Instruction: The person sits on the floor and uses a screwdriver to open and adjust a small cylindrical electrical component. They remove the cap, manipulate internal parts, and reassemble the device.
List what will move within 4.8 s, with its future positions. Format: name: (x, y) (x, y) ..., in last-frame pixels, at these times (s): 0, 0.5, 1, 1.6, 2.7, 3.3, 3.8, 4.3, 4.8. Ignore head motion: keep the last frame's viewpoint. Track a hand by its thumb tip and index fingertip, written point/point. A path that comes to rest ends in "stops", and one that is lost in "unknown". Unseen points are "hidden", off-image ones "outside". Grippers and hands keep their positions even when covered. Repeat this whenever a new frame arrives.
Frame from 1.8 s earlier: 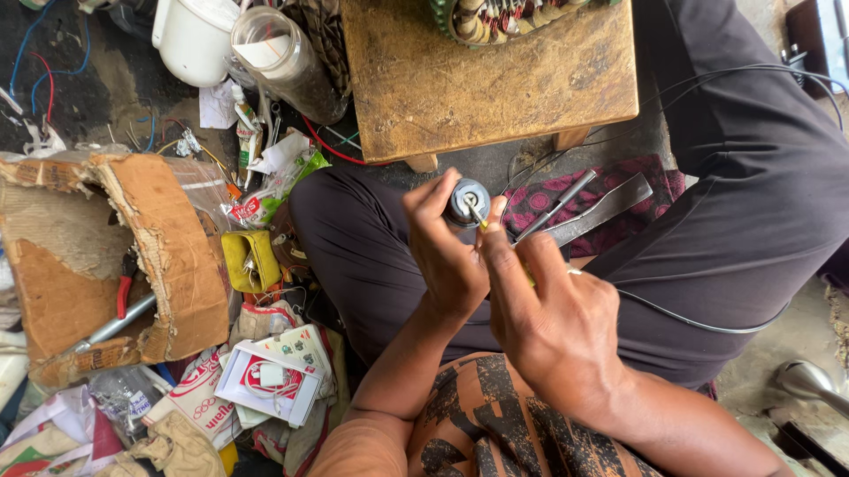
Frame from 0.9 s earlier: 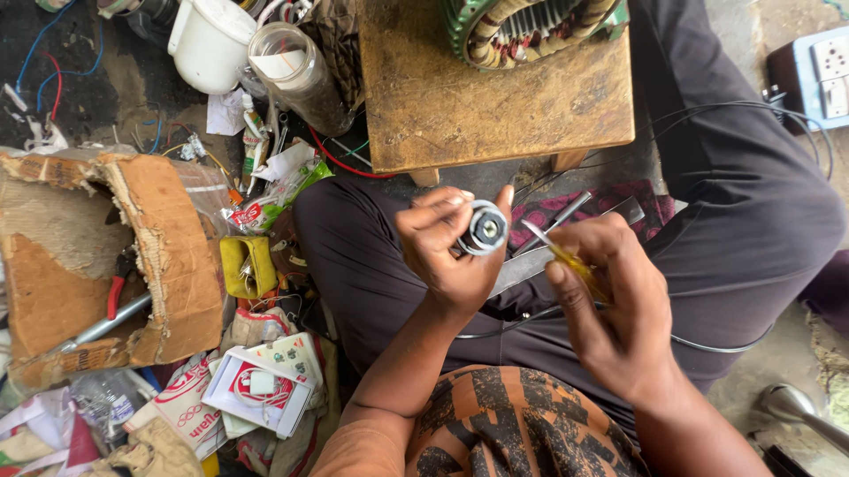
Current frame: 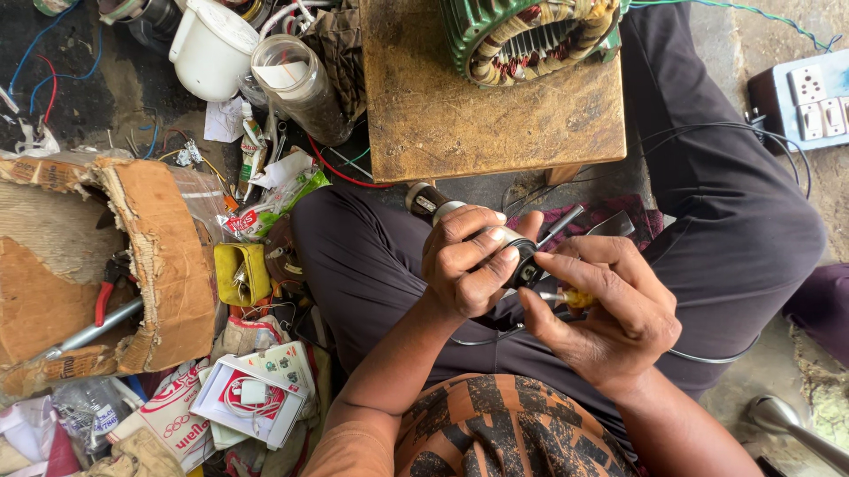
black and silver cylindrical component: (470, 231) (493, 248) (508, 257) (555, 262) (591, 270) (540, 245) (509, 233) (510, 245) (489, 246)
yellow-handled screwdriver: (568, 298) (581, 314) (630, 293) (824, 261) (752, 310) (634, 325) (608, 306) (590, 287) (566, 254)
small round end cap: (524, 264) (532, 264) (563, 267) hidden hidden hidden hidden hidden hidden
left hand: (542, 223)/(510, 252) (541, 252)/(516, 246) (561, 241)/(508, 243) (615, 275)/(568, 240) (648, 290)/(614, 254) (604, 289)/(602, 249) (578, 274)/(594, 235) (571, 289)/(585, 242) (533, 263)/(552, 238)
right hand: (525, 286)/(549, 252) (527, 298)/(562, 250) (572, 279)/(582, 258) (793, 245)/(800, 243) (727, 291)/(741, 289) (649, 346)/(676, 328) (632, 336)/(628, 312) (610, 315)/(601, 290) (571, 284)/(552, 261)

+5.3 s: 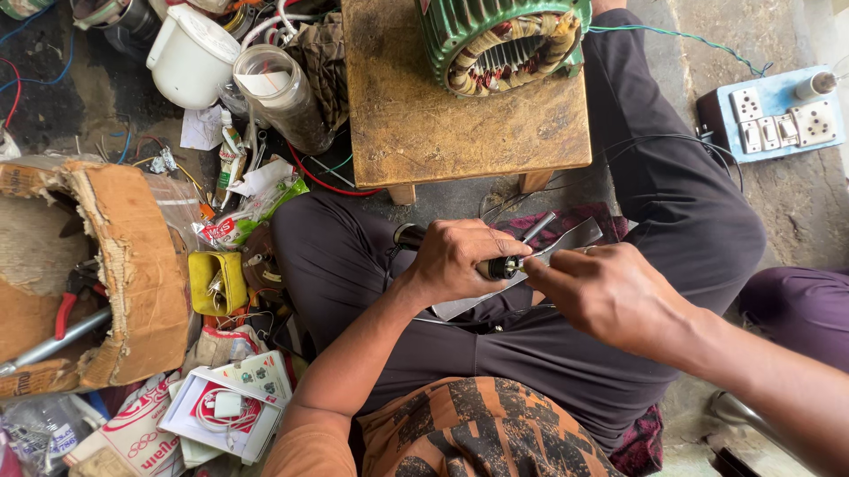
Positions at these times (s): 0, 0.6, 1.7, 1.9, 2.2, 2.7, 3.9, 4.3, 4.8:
right hand: (553, 293)/(529, 259) (547, 288)/(520, 250) (548, 276)/(538, 255) (553, 284)/(535, 258) (549, 281)/(543, 259) (545, 281)/(541, 261) (550, 292)/(545, 269) (546, 287)/(550, 268) (549, 285)/(550, 259)

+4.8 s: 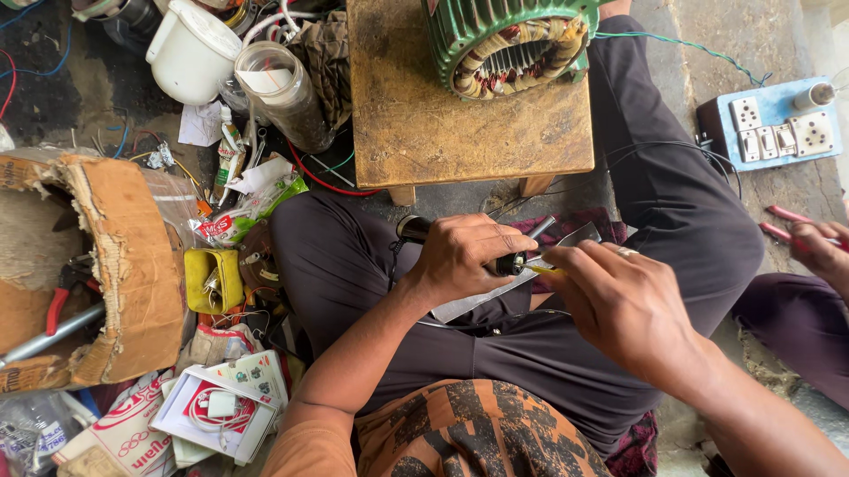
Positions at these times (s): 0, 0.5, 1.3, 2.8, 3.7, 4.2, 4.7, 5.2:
right hand: (550, 285)/(551, 259) (551, 291)/(547, 257) (563, 293)/(561, 272) (555, 296)/(549, 273) (542, 279)/(533, 255) (549, 286)/(549, 268) (553, 295)/(546, 272) (554, 293)/(544, 260)

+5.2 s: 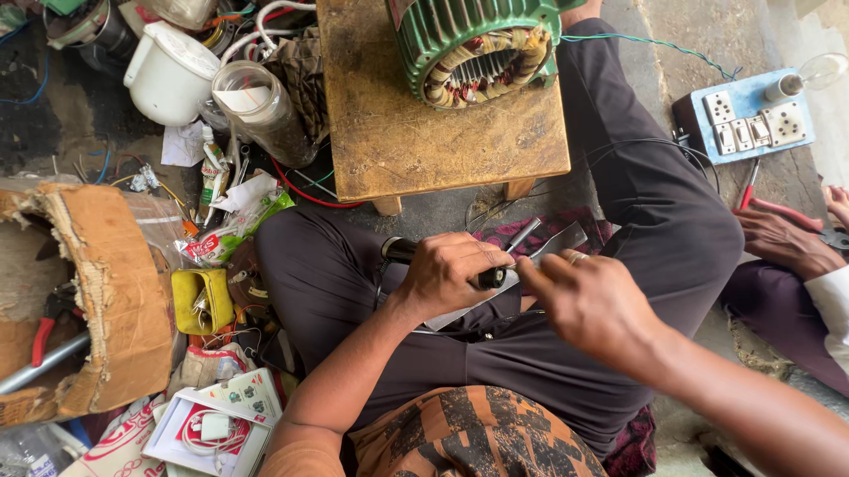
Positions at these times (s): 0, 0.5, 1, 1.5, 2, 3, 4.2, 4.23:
black and silver cylindrical component: (446, 264) (448, 269) (448, 270) (461, 257) (492, 250) (488, 255) stops
yellow-handled screwdriver: (521, 269) (514, 273) (518, 261) (523, 250) (528, 238) (503, 246) (502, 256) (500, 257)
left hand: (503, 276)/(508, 259) (498, 280)/(503, 265) (498, 288)/(505, 264) (499, 263)/(509, 245) (519, 254)/(514, 231) (513, 256)/(507, 238) (509, 264)/(503, 243) (509, 265)/(503, 244)
right hand: (538, 294)/(526, 263) (537, 301)/(522, 272) (544, 301)/(513, 264) (538, 271)/(516, 244) (507, 247)/(517, 230) (513, 252)/(512, 245) (512, 266)/(520, 260) (513, 269)/(515, 260)

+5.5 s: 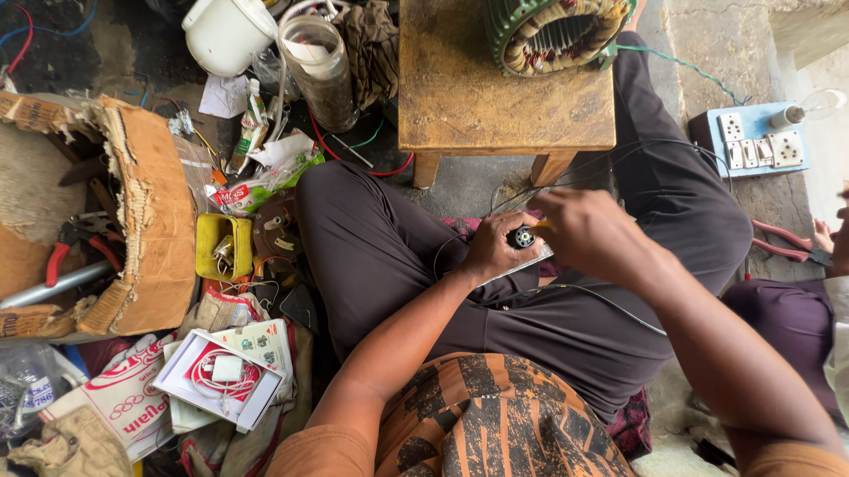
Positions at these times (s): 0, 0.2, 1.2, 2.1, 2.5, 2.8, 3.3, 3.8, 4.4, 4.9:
right hand: (538, 231)/(536, 214) (544, 232)/(553, 219) (547, 234)/(542, 222) (548, 235)/(557, 238) (548, 240)/(557, 238) (546, 237)/(537, 233) (547, 240)/(543, 233) (556, 234)/(555, 240) (532, 237)/(537, 218) (551, 244)/(552, 230)

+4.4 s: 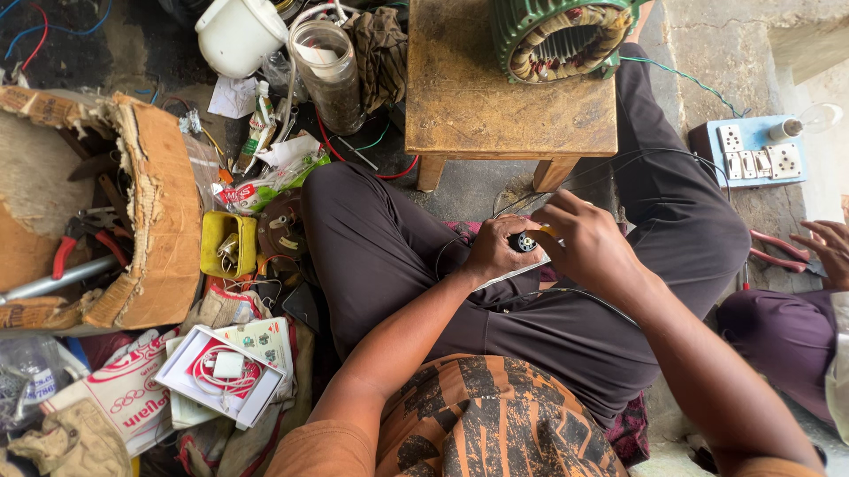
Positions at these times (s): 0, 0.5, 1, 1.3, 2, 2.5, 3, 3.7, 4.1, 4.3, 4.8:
yellow-handled screwdriver: (548, 232) (550, 237) (546, 236) (544, 250) hidden hidden hidden hidden hidden hidden hidden
right hand: (532, 239)/(537, 220) (550, 246)/(552, 233) (549, 247)/(545, 234) (549, 260)/(546, 248) (550, 263)/(537, 250) (541, 257)/(536, 252) (551, 260)/(553, 263) (544, 251)/(549, 255) (533, 258)/(542, 260) (541, 257)/(543, 253) (540, 260)/(546, 260)

